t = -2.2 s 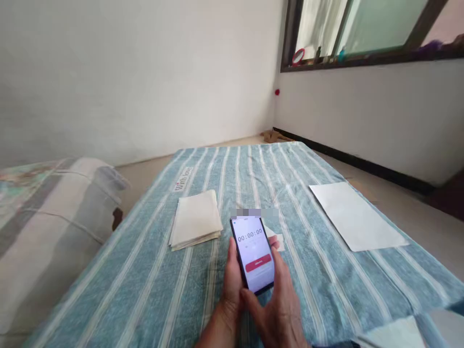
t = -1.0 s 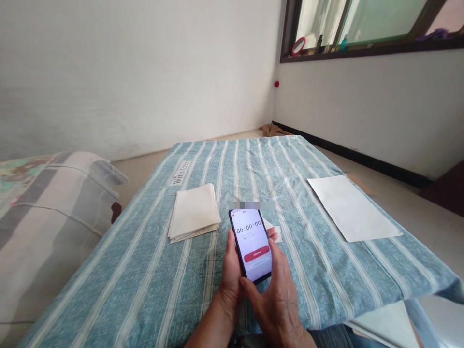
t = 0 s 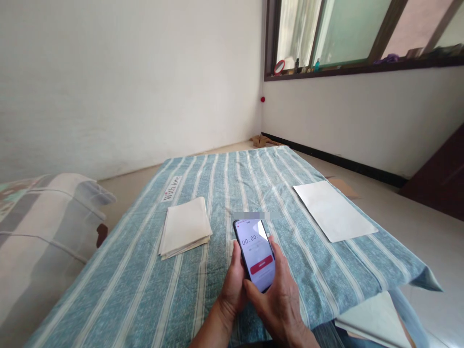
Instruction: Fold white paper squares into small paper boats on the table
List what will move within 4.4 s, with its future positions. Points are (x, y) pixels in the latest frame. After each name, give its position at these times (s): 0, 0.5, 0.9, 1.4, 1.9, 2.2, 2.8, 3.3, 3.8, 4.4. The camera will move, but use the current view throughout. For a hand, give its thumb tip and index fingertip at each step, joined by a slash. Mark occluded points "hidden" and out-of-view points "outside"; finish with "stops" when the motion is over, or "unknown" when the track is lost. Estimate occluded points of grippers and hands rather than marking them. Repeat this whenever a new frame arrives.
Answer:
black smartphone: (256, 254) (281, 266) (320, 298) outside (367, 319) (359, 294) (355, 301) (361, 309) hidden hidden
small folded white paper: (257, 236) (257, 236) (257, 236) (257, 236) (257, 236) (257, 236) (257, 236) (257, 236) (257, 236) (246, 230)
left hand: (239, 240)/(269, 240) (259, 249)/(283, 249) (273, 263)/(281, 260) (269, 277)/(264, 258) (259, 271)/(256, 255) (254, 266)/(252, 253) (251, 265)/(249, 254) (239, 266)/(238, 256) (246, 255)/(250, 241) (244, 249)/(249, 245)
right hand: (255, 278)/(274, 240) (282, 289)/(298, 255) (324, 326)/(342, 292) outside (369, 340)/(385, 322) (355, 303)/(371, 290) (350, 299)/(371, 291) (361, 310)/(375, 302) unknown

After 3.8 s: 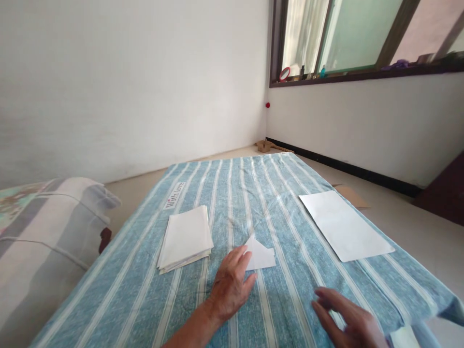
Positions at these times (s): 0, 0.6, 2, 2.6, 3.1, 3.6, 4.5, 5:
left hand: (250, 272)/(254, 256) (247, 265)/(252, 261) (239, 254)/(239, 262) (237, 253)/(236, 261) (237, 252)/(236, 261) (237, 251)/(237, 259) (236, 253)/(246, 253) (245, 258)/(255, 256)

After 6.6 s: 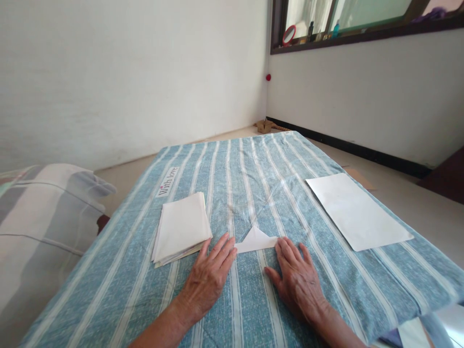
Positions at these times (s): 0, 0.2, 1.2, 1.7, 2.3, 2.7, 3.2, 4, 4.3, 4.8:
small folded white paper: (255, 241) (255, 241) (261, 233) (251, 212) (241, 214) (241, 215) (241, 215) (241, 210) stops
left hand: (227, 261)/(238, 253) (223, 261)/(235, 254) (248, 249)/(260, 246) (245, 223)/(255, 226) (241, 214)/(242, 207) (242, 216)/(242, 207) (241, 217)/(242, 206) (236, 213)/(239, 202) (235, 212)/(240, 204) (237, 212)/(243, 204)
right hand: (270, 265)/(273, 245) (271, 264)/(277, 244) (279, 256)/(278, 245) (246, 214)/(246, 219) (238, 205)/(235, 209) (241, 206)/(234, 206) (241, 206)/(234, 205) (241, 214)/(240, 223) (243, 214)/(241, 222) (244, 211)/(242, 219)

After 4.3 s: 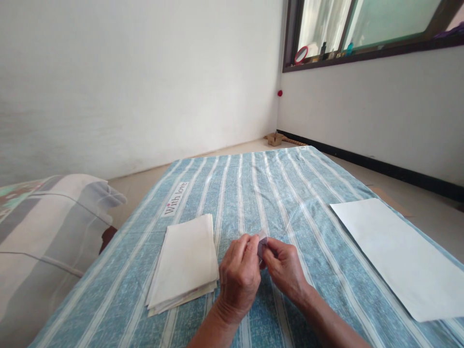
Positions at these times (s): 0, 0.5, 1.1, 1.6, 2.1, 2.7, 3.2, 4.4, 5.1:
small folded white paper: (262, 248) (262, 247) (261, 250) (261, 250) (260, 255) (254, 272) (260, 264) (266, 278) (261, 276)
left hand: (253, 248)/(260, 237) (256, 248)/(263, 238) (255, 248)/(264, 246) (257, 247)/(265, 246) (255, 247)/(263, 244) (262, 248)/(267, 247) (258, 253)/(264, 252) (268, 255)/(268, 251) (264, 252)/(263, 244)
right hand: (262, 248)/(259, 259) (264, 246)/(260, 255) (265, 249)/(262, 258) (265, 253)/(260, 257) (259, 251)/(258, 245) (263, 243)/(264, 249) (266, 254)/(266, 255) stops

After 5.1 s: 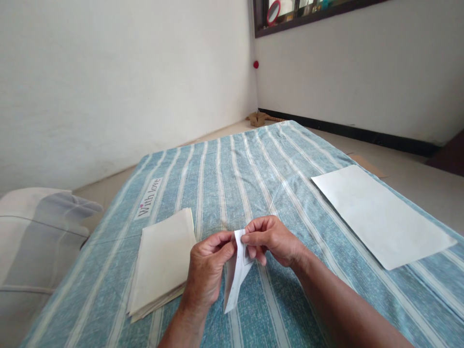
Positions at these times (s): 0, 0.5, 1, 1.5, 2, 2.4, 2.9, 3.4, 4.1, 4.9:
small folded white paper: (239, 267) (235, 274) (234, 265) (227, 272) (238, 280) (239, 271) (239, 273) (245, 276) (246, 278) (245, 280)
left hand: (240, 242)/(240, 234) (242, 243)/(243, 237) (236, 242)/(238, 236) (236, 246)/(238, 242) (236, 247)/(242, 249) (232, 240)/(239, 244) (231, 239)/(237, 242) (233, 240)/(236, 237) (231, 239)/(238, 241) (234, 241)/(240, 241)
right hand: (240, 239)/(246, 245) (239, 240)/(247, 246) (238, 240)/(243, 243) (237, 243)/(241, 246) (238, 243)/(243, 248) (236, 240)/(245, 240) (243, 247)/(243, 251) (245, 244)/(247, 255) (247, 246)/(247, 256) (245, 242)/(234, 245)

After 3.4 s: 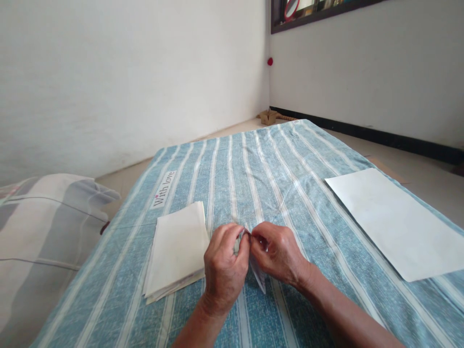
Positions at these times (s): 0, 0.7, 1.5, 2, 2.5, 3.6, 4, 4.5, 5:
left hand: (245, 234)/(247, 231) (243, 233)/(249, 236) (246, 235)/(252, 236) (243, 237)/(251, 237) (244, 237)/(251, 232) (251, 239)/(254, 238) (253, 243)/(257, 242) (253, 240)/(256, 242) (253, 241)/(256, 230)
right hand: (256, 239)/(258, 250) (258, 241)/(257, 251) (256, 237)/(245, 239) (255, 238)/(245, 239) (257, 240)/(244, 234) (252, 230)/(254, 237) (255, 233)/(258, 240) stops

